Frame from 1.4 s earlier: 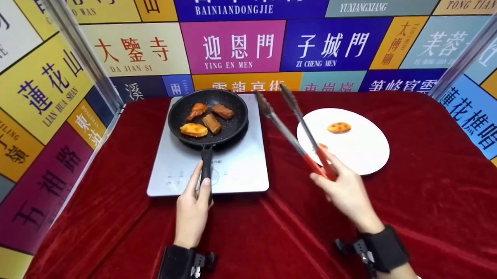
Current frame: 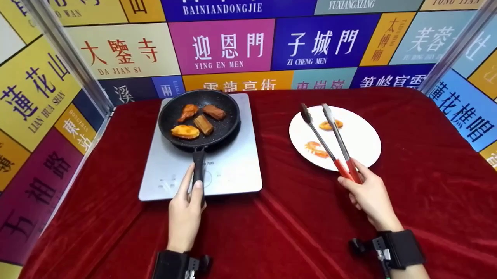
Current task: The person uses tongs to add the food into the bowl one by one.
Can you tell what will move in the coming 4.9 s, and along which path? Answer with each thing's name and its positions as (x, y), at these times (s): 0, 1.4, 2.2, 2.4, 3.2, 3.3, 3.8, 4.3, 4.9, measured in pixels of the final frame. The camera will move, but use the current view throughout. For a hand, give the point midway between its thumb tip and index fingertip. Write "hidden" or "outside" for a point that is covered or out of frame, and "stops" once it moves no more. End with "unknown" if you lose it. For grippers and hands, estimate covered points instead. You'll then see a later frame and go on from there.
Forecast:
metal tongs with red handles: (332, 145) (347, 150) (344, 152) (344, 152) (351, 153) (351, 153) (348, 150) (340, 151) (331, 151)
golden chicken wing: (331, 125) (331, 125) (333, 127) (334, 129) (334, 132) (334, 131) (331, 128) (321, 127) (309, 125)
right hand: (349, 163) (359, 164) (358, 165) (358, 165) (363, 164) (363, 164) (360, 163) (352, 164) (343, 165)

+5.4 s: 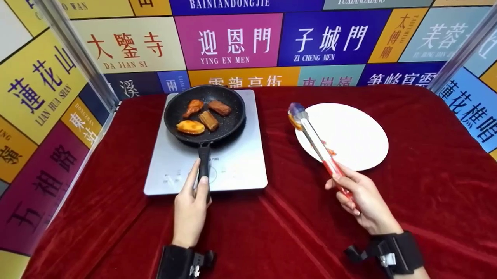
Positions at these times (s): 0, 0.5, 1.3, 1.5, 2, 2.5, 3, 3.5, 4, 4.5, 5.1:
metal tongs with red handles: (321, 149) (303, 155) (281, 157) (278, 158) (273, 153) (266, 142) (260, 138) (259, 131) (255, 128) (251, 127) (252, 119)
golden chicken wing: (295, 120) (272, 125) (249, 128) (245, 128) (238, 125) (234, 118) (230, 113) (231, 106) (231, 105) (227, 104) (227, 103)
right hand: (337, 165) (321, 170) (303, 171) (300, 171) (292, 166) (285, 156) (277, 147) (273, 137) (266, 131) (262, 128) (263, 120)

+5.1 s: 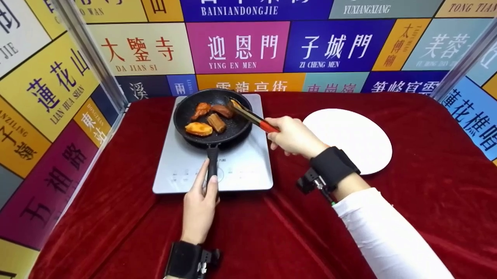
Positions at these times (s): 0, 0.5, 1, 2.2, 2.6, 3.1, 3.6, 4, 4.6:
metal tongs with red handles: (259, 122) (256, 122) (257, 123) (252, 130) (256, 135) (256, 144) (264, 148) (276, 149) (304, 140)
right hand: (270, 123) (266, 122) (266, 123) (273, 141) (278, 149) (282, 161) (289, 166) (300, 165) (333, 159)

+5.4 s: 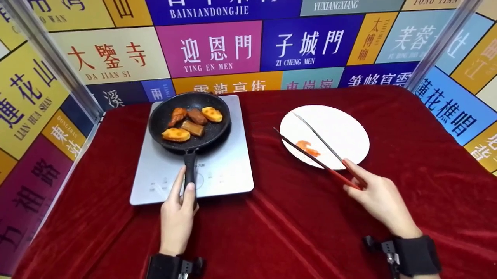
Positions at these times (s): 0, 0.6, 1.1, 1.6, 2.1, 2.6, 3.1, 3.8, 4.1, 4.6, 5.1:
metal tongs with red handles: (321, 154) (337, 166) (340, 168) (340, 170) (340, 169) (342, 168) (343, 168) (339, 167) (337, 165) (328, 161) (315, 159)
orange and white shrimp: (308, 148) (308, 148) (308, 148) (308, 148) (312, 147) (313, 147) (313, 145) (308, 142) (308, 140) (302, 131) (286, 131)
right hand: (349, 169) (367, 179) (367, 183) (366, 185) (364, 185) (362, 184) (361, 185) (359, 183) (357, 183) (345, 178) (330, 176)

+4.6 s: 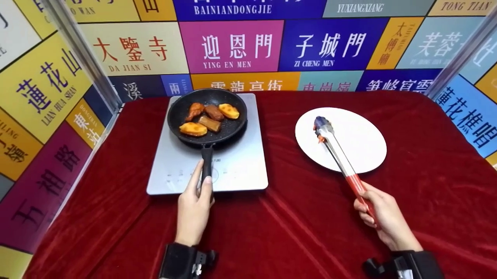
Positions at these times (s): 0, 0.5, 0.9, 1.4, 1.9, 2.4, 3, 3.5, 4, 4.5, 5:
metal tongs with red handles: (344, 164) (331, 162) (318, 156) (295, 147) (276, 140) (268, 137) (267, 134) (265, 131) (262, 127) (260, 125) (256, 128)
orange and white shrimp: (320, 133) (303, 131) (289, 125) (266, 116) (246, 110) (237, 110) (234, 113) (227, 120) (225, 122) stops
right hand: (361, 182) (346, 179) (334, 175) (313, 163) (294, 154) (287, 147) (284, 140) (282, 136) (282, 134) (278, 131) (277, 135)

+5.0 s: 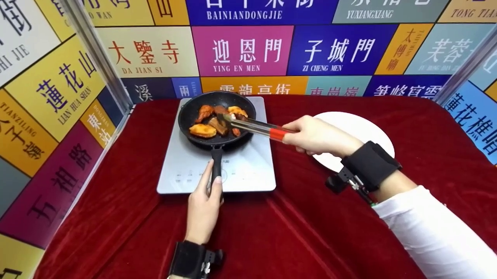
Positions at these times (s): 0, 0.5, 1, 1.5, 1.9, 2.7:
metal tongs with red handles: (266, 130) (263, 135) (262, 143) (275, 148) (301, 151) (308, 171)
right hand: (287, 138) (291, 143) (292, 156) (302, 167) (323, 172) (325, 188)

